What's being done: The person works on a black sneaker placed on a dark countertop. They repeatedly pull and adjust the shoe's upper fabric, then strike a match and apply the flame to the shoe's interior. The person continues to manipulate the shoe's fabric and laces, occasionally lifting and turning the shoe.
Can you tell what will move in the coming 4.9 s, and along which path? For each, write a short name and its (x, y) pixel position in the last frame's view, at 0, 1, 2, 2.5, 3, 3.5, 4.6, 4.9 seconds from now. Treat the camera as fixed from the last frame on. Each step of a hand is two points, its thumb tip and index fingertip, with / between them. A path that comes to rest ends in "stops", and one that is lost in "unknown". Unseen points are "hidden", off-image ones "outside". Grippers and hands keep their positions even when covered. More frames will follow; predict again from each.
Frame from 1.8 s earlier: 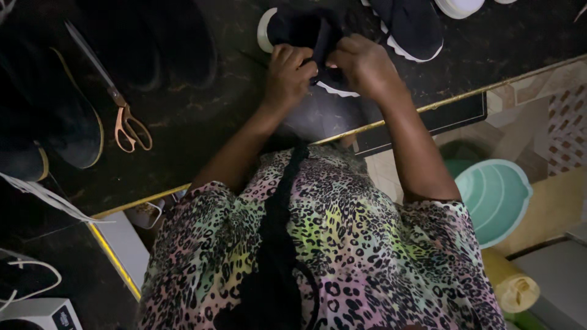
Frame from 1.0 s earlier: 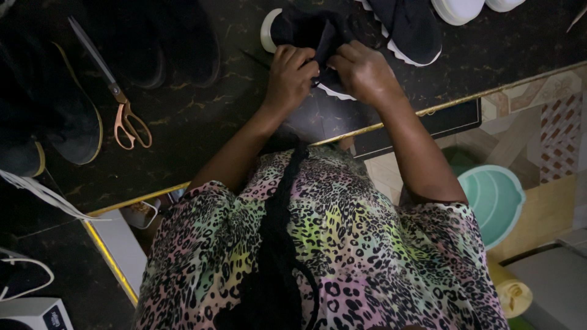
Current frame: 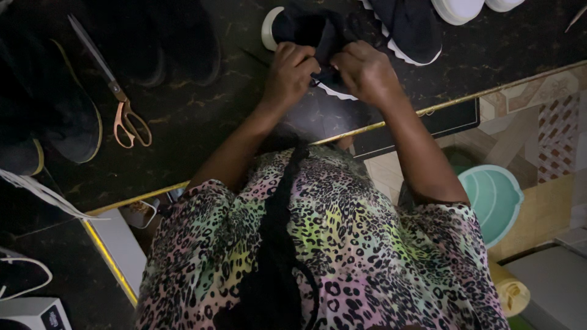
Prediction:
black sneaker with white sole: (318, 46) (317, 45) (323, 45) (327, 55) (326, 53) (320, 46) outside outside
left hand: (308, 69)/(312, 68) (313, 64)/(317, 56) (322, 51)/(315, 50) (323, 47)/(316, 44) (319, 43)/(317, 40) (316, 42)/(309, 36) (309, 22)/outside (331, 28)/(333, 6)
right hand: (341, 68)/(334, 60) (340, 70)/(331, 62) (327, 71)/(332, 64) (307, 120)/(304, 118) (303, 178)/(299, 172) (321, 96)/(320, 97) (487, 121)/(478, 107) (515, 94)/(521, 71)

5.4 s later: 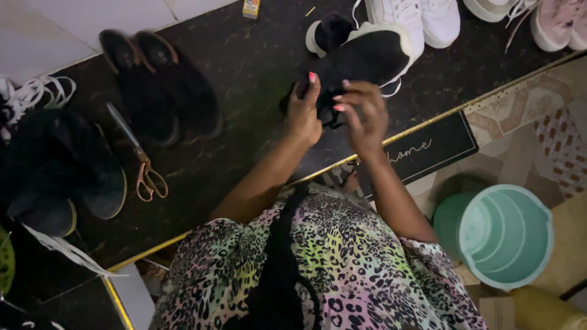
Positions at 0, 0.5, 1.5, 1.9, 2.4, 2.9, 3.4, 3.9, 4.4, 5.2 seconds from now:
black sneaker with white sole: (350, 67) (348, 69) (347, 67) (357, 65) (355, 71) (354, 70) (358, 67) (366, 73) (333, 76) (342, 77)
left hand: (310, 77)/(317, 71) (327, 87)/(321, 77) (327, 86)/(320, 73) (333, 85)/(327, 75) (338, 90)/(333, 81) (337, 89)/(330, 78) (338, 92)/(332, 84) (339, 95)/(339, 82) (329, 100)/(326, 91) (292, 94)/(316, 77)
right hand: (342, 106)/(344, 102) (351, 108)/(353, 106) (346, 97)/(351, 98) (349, 98)/(355, 96) (350, 100)/(353, 101) (349, 100)/(354, 96) (350, 99)/(358, 101) (352, 102)/(360, 91) (374, 115)/(377, 114) (289, 243)/(276, 251)

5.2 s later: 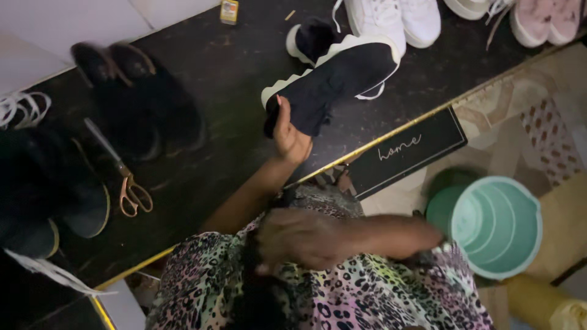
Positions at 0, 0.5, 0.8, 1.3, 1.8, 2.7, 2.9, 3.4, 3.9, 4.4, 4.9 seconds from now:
black sneaker with white sole: (330, 82) (349, 94) (350, 83) (346, 71) (347, 80) (311, 124) stops
left hand: (281, 101)/(305, 84) (286, 103)/(319, 89) (295, 98)/(314, 86) (302, 102)/(323, 87) (311, 104)/(317, 95) (297, 107)/(296, 106) (294, 107)/(293, 108) (293, 109)/(295, 113) (293, 109)/(297, 114) (294, 110)/(296, 113) (299, 125)/(297, 120)
right hand: (282, 254)/(269, 262) (206, 170)/(194, 155) (389, 136)/(392, 131) (338, 115)/(340, 112) (339, 114)/(341, 115) (319, 124)/(322, 125) (316, 122)/(321, 124) (311, 123)/(315, 125) (313, 120)/(316, 123) (312, 121)/(315, 123) (309, 121)/(312, 121)

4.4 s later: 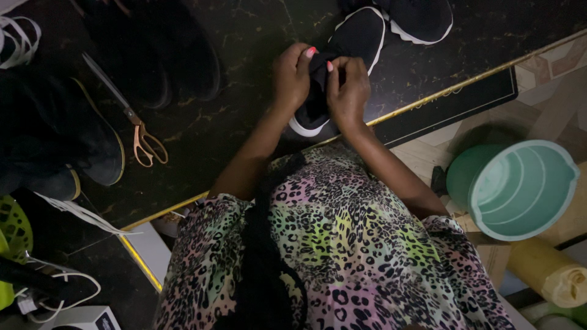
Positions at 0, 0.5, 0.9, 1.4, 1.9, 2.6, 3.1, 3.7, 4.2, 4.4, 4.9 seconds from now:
black sneaker with white sole: (335, 70) (335, 69) (334, 69) (333, 67) (334, 67) (331, 66) (332, 70) (344, 76) (347, 80) (347, 75) (345, 75)
left hand: (310, 48)/(313, 52) (315, 67)/(313, 61) (316, 69)/(315, 65) (314, 66)/(316, 53) (312, 66)/(311, 54) (308, 73)/(304, 72) (312, 72)/(312, 66) (326, 75)/(325, 67) (323, 71)/(324, 76) (322, 71)/(323, 74) (322, 72)/(325, 70)
right hand: (332, 64)/(336, 67) (328, 63)/(332, 64) (325, 60)/(330, 63) (326, 63)/(330, 62) (321, 61)/(327, 62) (315, 62)/(321, 63) (328, 63)/(334, 64) (343, 79)/(347, 74) (332, 95)/(334, 93) (341, 86)/(345, 86) (339, 84)/(341, 82)

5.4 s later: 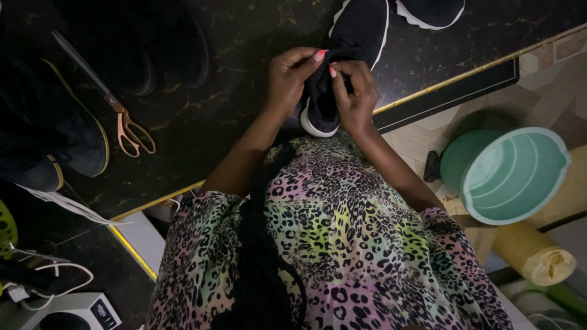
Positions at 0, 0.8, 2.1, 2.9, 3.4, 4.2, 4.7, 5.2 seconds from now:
black sneaker with white sole: (343, 59) (344, 59) (341, 59) (341, 59) (331, 54) (325, 53) (331, 53) (313, 53)
left hand: (320, 57)/(323, 53) (321, 58)/(324, 54) (325, 72)/(323, 59) (320, 70)/(317, 61) (236, 30)/(244, 20) (328, 107)/(320, 93) (286, 49)/(267, 45) (306, 21)/(294, 29)
right hand: (336, 70)/(337, 68) (338, 67)/(340, 67) (334, 64)/(341, 53) (335, 67)/(338, 64) (359, 43)/(342, 40) outside (373, 58)/(387, 38) (340, 99)/(371, 63)

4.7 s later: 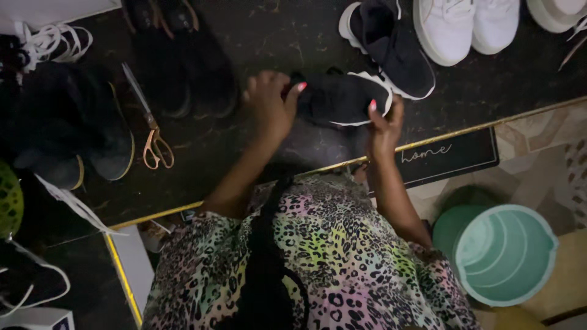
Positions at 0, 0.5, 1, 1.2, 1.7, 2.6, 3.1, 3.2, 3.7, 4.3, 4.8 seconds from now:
black sneaker with white sole: (338, 98) (323, 98) (313, 113) (314, 115) (338, 120) (329, 113) (333, 112) (332, 112) (331, 116) (332, 115) (330, 111)
left hand: (303, 90)/(289, 86) (320, 73)/(311, 79) (334, 87)/(331, 79) (337, 77)/(336, 73) (328, 100)/(315, 98) (321, 104)/(316, 104) (321, 109)/(317, 107) (321, 110)/(316, 107) (322, 111)/(318, 108) (323, 113)/(318, 110) (325, 115)/(321, 106)
right hand: (371, 106)/(383, 93) (342, 138)/(370, 111) (335, 144)/(355, 136) (342, 117)/(351, 106) (371, 127)/(369, 133) (439, 153)/(450, 150) (368, 123)/(376, 119) (369, 122)/(377, 117) (386, 147)/(385, 143) (415, 143)/(416, 137) (336, 109)/(336, 101)

